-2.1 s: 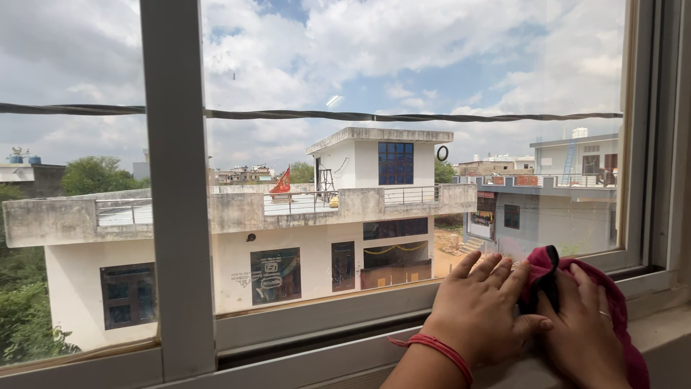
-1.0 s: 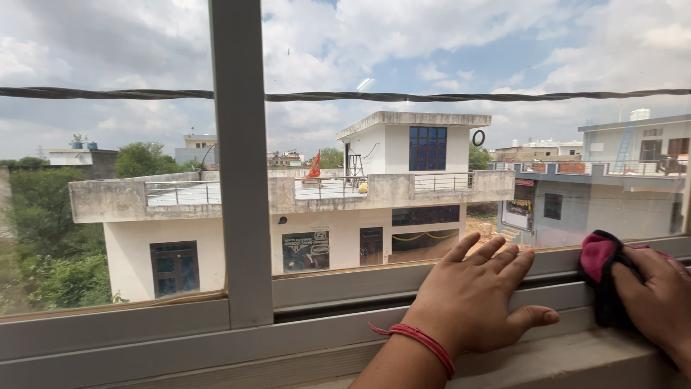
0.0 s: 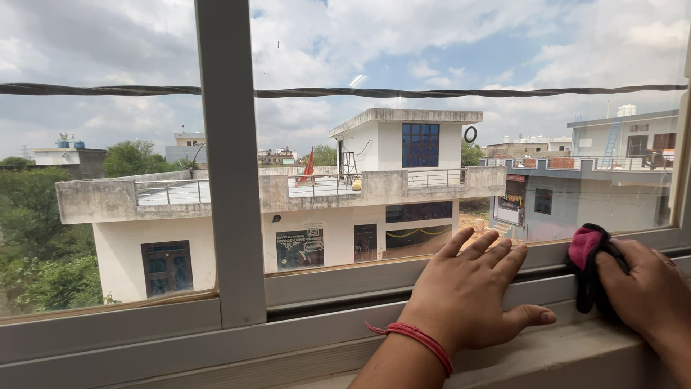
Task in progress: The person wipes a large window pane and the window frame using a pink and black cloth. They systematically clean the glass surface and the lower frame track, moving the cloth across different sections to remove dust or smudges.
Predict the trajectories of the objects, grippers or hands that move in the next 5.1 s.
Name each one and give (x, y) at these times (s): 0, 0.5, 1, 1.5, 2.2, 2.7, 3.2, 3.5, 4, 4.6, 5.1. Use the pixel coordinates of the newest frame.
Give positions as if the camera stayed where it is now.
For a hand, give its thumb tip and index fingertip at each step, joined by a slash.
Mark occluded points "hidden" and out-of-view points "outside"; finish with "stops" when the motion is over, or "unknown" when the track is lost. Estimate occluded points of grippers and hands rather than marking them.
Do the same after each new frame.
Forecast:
pink and black cleaning cloth: (600, 265) (572, 281) (596, 269) (582, 285) (619, 266) (563, 299) (628, 296) (617, 295) (565, 295) (625, 293) (558, 305)
left hand: (555, 319)/(519, 241) (555, 315)/(518, 240) (557, 318)/(518, 239) (563, 318)/(524, 241) (572, 326)/(527, 240) (562, 280)/(520, 229) (577, 298)/(523, 232) (575, 310)/(531, 238) (577, 334)/(530, 239) (577, 341)/(528, 255) (528, 273)/(481, 226)
right hand: (599, 254)/(604, 245) (526, 278)/(541, 260) (585, 258)/(593, 248) (540, 283)/(551, 261) (609, 260)/(614, 247) (531, 335)/(527, 294) (642, 292)/(610, 277) (575, 305)/(572, 257) (530, 335)/(540, 251) (587, 319)/(596, 249) (464, 312)/(466, 289)

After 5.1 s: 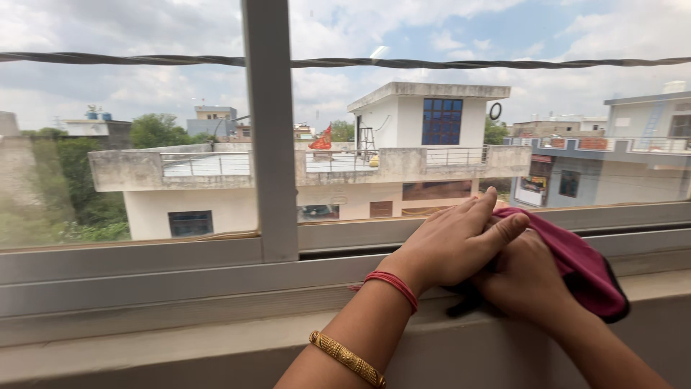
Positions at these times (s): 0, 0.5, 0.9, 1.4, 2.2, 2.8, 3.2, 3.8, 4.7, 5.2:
pink and black cleaning cloth: (553, 259) (505, 255) (496, 250) (502, 249) (505, 250) (502, 244) (470, 258) (458, 246) (417, 258) (443, 243)
left hand: (522, 222)/(487, 188) (481, 250)/(454, 193) (455, 252)/(476, 227) (465, 267)/(446, 254) (499, 273)/(479, 240) (495, 280)/(477, 250) (409, 275)/(397, 248) (453, 278)/(430, 239) (331, 280)/(352, 232) (379, 273)/(395, 229)
right hand: (467, 266)/(471, 247) (424, 267)/(424, 224) (480, 283)/(474, 233) (485, 258)/(491, 237) (504, 253)/(512, 233) (496, 258)/(504, 239) (415, 262)/(425, 240) (465, 257)/(471, 229) (365, 295)/(379, 220) (425, 277)/(434, 218)

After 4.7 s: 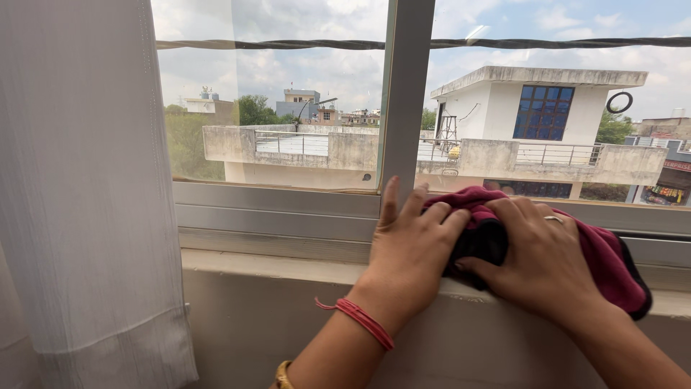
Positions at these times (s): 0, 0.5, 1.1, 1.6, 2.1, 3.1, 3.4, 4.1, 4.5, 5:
pink and black cleaning cloth: (524, 240) (554, 231) (592, 246) (529, 253) (441, 243) (407, 258) (441, 254) (491, 249) (503, 255) (479, 249)
left hand: (437, 246)/(461, 208) (483, 248)/(504, 210) (553, 270)/(563, 267) (481, 275)/(484, 278) (406, 250)/(399, 251) (410, 232)/(391, 215) (478, 263)/(460, 211) (506, 238)/(492, 226) (527, 236)/(521, 218) (474, 229)/(465, 200)
right hand: (464, 266)/(487, 201) (527, 261)/(546, 207) (623, 287)/(618, 246) (553, 291)/(529, 258) (469, 259)/(445, 241) (441, 232)/(426, 209) (495, 241)/(489, 209) (542, 237)/(544, 224) (549, 223)/(547, 215) (543, 217)/(545, 220)

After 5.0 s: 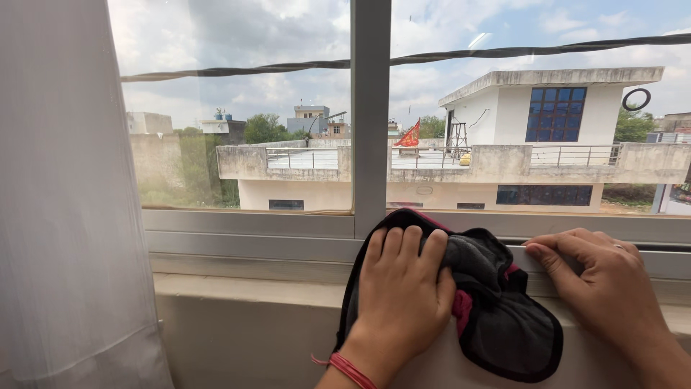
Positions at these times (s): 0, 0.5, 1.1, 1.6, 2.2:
pink and black cleaning cloth: (453, 292) (463, 290) (419, 286) (405, 230) (402, 234)
left hand: (447, 269)/(437, 236) (454, 281)/(471, 251) (417, 280)/(374, 226) (413, 203)/(399, 153) (406, 218)/(395, 176)
right hand: (531, 250)/(536, 251) (533, 255)/(535, 252) (536, 257)/(535, 253) (538, 262)/(535, 260) (532, 244)/(531, 243)

